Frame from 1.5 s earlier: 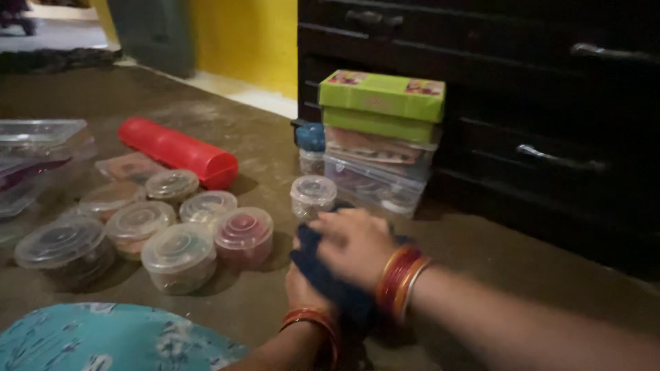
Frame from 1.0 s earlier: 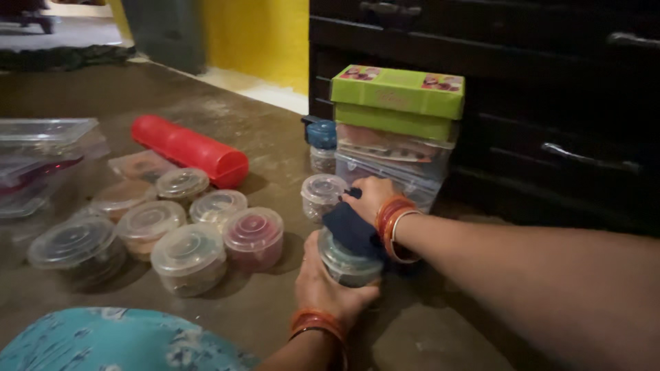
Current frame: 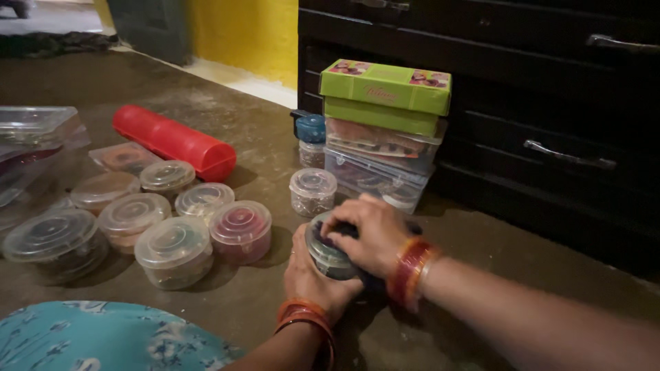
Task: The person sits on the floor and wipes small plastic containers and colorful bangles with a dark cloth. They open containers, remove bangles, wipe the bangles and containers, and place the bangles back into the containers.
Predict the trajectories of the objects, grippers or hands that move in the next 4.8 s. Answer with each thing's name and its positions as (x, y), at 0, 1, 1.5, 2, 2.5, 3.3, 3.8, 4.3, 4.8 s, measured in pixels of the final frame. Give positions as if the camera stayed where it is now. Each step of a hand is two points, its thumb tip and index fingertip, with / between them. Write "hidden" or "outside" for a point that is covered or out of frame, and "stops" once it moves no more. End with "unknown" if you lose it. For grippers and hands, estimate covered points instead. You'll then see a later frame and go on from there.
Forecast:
dark navy cloth: (371, 263) (349, 222) (348, 259) (372, 266) (339, 235) (372, 294) (375, 281) (376, 289) (384, 300)
clear round container with attached lid: (332, 254) (336, 250) (325, 251) (329, 246) (329, 254) (345, 248) (350, 259) (355, 259) (348, 269)
stack of colorful bangles: (332, 257) (317, 255) (307, 254) (297, 246) (292, 259) (351, 256) (364, 271) (381, 280) (336, 285)
left hand: (361, 277)/(314, 224) (361, 278)/(315, 227) (356, 278)/(309, 226) (351, 276)/(310, 233) (356, 280)/(307, 229) (327, 287)/(306, 225) (332, 251)/(331, 228) (360, 267)/(360, 239) (279, 179)/(266, 199)
right hand: (334, 240)/(333, 233) (343, 228)/(339, 222) (328, 258)/(318, 252) (344, 236)/(338, 229) (311, 202)/(316, 202) (379, 243)/(383, 235) (357, 310)/(373, 245) (347, 315)/(373, 245) (382, 307)/(387, 255)

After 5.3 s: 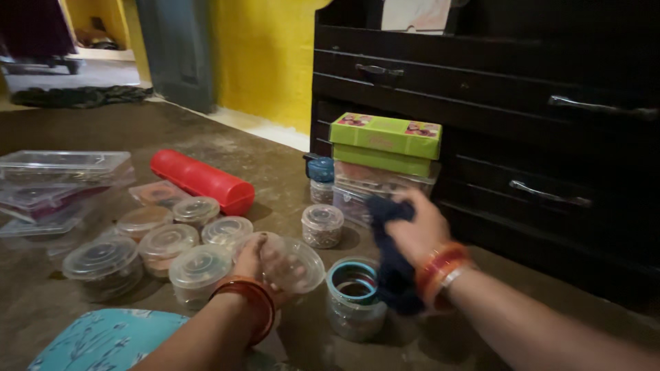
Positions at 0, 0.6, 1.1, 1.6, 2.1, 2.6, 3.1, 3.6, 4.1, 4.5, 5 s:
dark navy cloth: (395, 258) (393, 260) (485, 291) (404, 365) (310, 306) (300, 324) (304, 319) (324, 289) (309, 325) (336, 336) (303, 323)
clear round container with attached lid: (355, 303) (358, 317) (343, 287) (338, 280) (357, 264) (347, 260) (338, 253) (340, 251) (342, 250) (346, 252) (351, 256)
left hand: (262, 235)/(278, 246) (275, 232)/(294, 236) (250, 235)/(264, 233) (251, 234)/(263, 236) (244, 235)/(265, 231) (240, 233)/(259, 227) (240, 235)/(264, 227) (242, 232)/(267, 223) (249, 230)/(272, 225) (251, 233)/(269, 225) (248, 232)/(266, 227)
right hand: (395, 229)/(399, 206) (398, 225)/(401, 206) (484, 273)/(486, 273) (335, 356)/(324, 334) (298, 266)/(307, 256) (274, 279)/(263, 268) (277, 276)/(255, 264) (291, 239)/(291, 231) (274, 268)/(260, 256) (292, 274)/(301, 268) (297, 283)/(287, 273)

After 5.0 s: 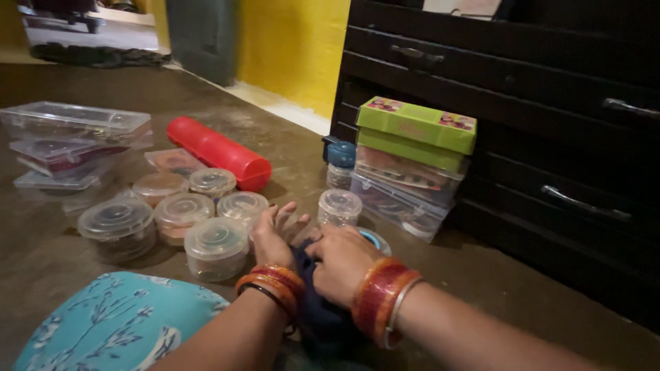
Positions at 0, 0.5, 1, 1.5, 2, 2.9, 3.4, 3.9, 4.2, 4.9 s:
dark navy cloth: (325, 309) (323, 301) (331, 307) (338, 328) (454, 294) (466, 329) (444, 318) (457, 314) (473, 306) (528, 250)
clear round container with attached lid: (373, 244) (372, 242) (374, 242) (370, 239) (351, 268) (368, 258) (382, 257) (394, 254) (410, 248) (451, 214)
stack of colorful bangles: (369, 241) (369, 241) (369, 241) (369, 241) (369, 241) (393, 247) (423, 256) (384, 253) (366, 247) (328, 250)
left hand: (270, 210)/(287, 207) (270, 207)/(297, 210) (268, 206)/(291, 211) (266, 210)/(288, 207) (271, 201)/(252, 185) (375, 296)/(369, 275) (385, 218)/(396, 237) (337, 184)/(389, 223) (347, 202)/(362, 217) (328, 276)/(332, 269)
right hand: (321, 267)/(310, 256) (297, 235)/(294, 200) (310, 247)/(294, 215) (307, 266)/(313, 230) (424, 227)/(414, 228) (374, 316)/(398, 266) (411, 277)/(399, 228) (426, 272)/(413, 220) (443, 266)/(430, 217) (471, 236)/(469, 179)

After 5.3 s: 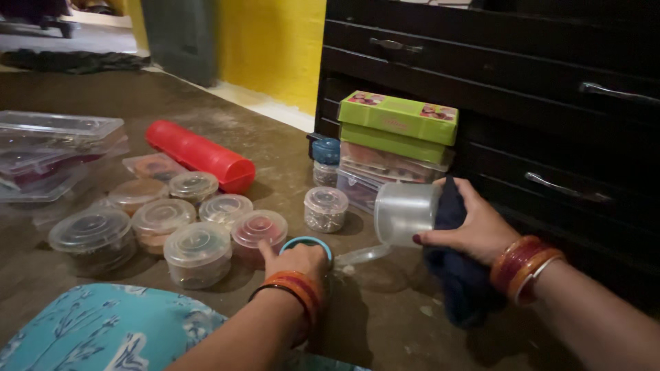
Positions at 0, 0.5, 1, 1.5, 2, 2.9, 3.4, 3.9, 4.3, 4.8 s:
dark navy cloth: (459, 268) (488, 262) (522, 286) (407, 296) (431, 306) (410, 283) (458, 333) (545, 281) (569, 204) (552, 198)
clear round container with attached lid: (406, 213) (424, 208) (430, 300) (383, 291) (397, 293) (399, 315) (420, 306) (496, 238) (509, 195) (516, 175)
stack of colorful bangles: (306, 254) (337, 278) stops
left hand: (317, 281)/(315, 272) (368, 209)/(352, 208) (403, 289)/(403, 295) (382, 281)/(386, 276) (380, 274)/(375, 265) (389, 278)/(382, 265) (406, 279)/(409, 282) (494, 192)/(497, 202) (490, 138)/(503, 160) (520, 117)/(530, 155)
right hand: (418, 238)/(434, 188) (450, 227)/(448, 183) (462, 255)/(477, 226) (399, 247)/(397, 249) (416, 262)/(412, 252) (408, 281)/(408, 265) (436, 264)/(431, 262) (549, 190)/(520, 185) (547, 115)/(520, 114) (578, 100)/(544, 100)

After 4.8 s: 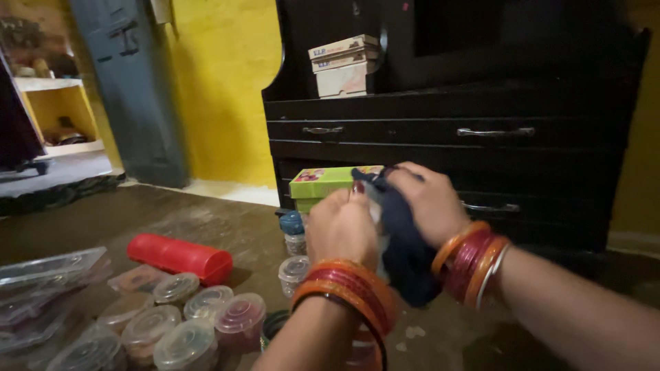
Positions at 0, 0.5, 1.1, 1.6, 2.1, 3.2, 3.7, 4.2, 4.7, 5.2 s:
dark navy cloth: (402, 242) (399, 248) (369, 248) (417, 231) (372, 251) (406, 253) (365, 228) (352, 282) (393, 282) (371, 325)
clear round container with attached lid: (374, 232) (360, 248) (333, 221) (352, 224) (329, 229) (348, 215) (338, 262) (311, 209) (334, 259) (330, 302)
left hand: (358, 198)/(374, 219) (341, 194)/(345, 228) (340, 154)/(325, 204) (349, 182)/(365, 185) (324, 148)/(329, 196) (332, 149)/(331, 187) (313, 179)/(334, 205) (300, 167)/(302, 201) (339, 184)/(327, 214) (334, 263)/(342, 279)
right hand: (394, 178)/(381, 178) (375, 204)/(355, 188) (371, 255)/(339, 207) (406, 228)/(378, 187) (371, 260)/(339, 202) (403, 213)/(382, 216) (359, 203)/(337, 207) (386, 284)/(322, 199) (387, 266)/(355, 241) (387, 338)/(346, 280)

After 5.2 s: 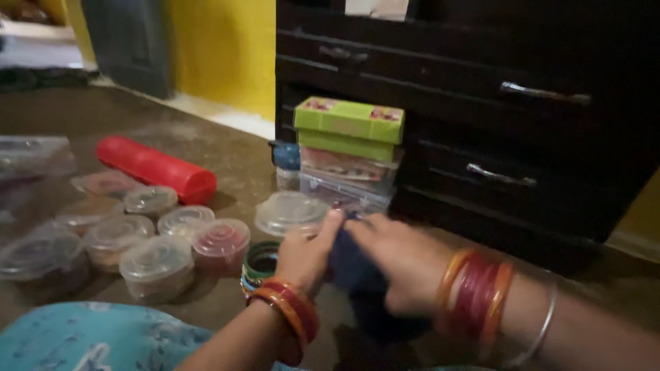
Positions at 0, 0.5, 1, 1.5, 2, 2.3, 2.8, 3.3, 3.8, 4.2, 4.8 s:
dark navy cloth: (371, 283) (361, 303) (376, 277) (351, 308) (371, 315) (368, 258) (345, 284) (384, 308) (341, 292) (351, 307) (344, 281)
clear round container with attached lid: (325, 253) (324, 272) (327, 280) (314, 268) (335, 251) (330, 275) (312, 275) (326, 249) (310, 276) (316, 236) (308, 270)
left hand: (338, 211)/(340, 230) (328, 210)/(331, 246) (321, 210)/(329, 253) (325, 216)/(324, 252) (294, 191)/(303, 226) (316, 204)/(321, 237) (306, 205)/(311, 232) (309, 187)/(317, 210) (317, 202)/(315, 234) (276, 181)/(295, 204) (320, 195)/(318, 229)
right hand: (387, 300)/(349, 232) (362, 307)/(337, 259) (365, 287)/(343, 249) (351, 322)/(332, 256) (380, 299)/(360, 293) (379, 271)/(349, 232) (341, 312)/(326, 258) (373, 280)/(363, 264) (331, 315)/(313, 244) (359, 265)/(340, 266) (343, 306)/(323, 238)

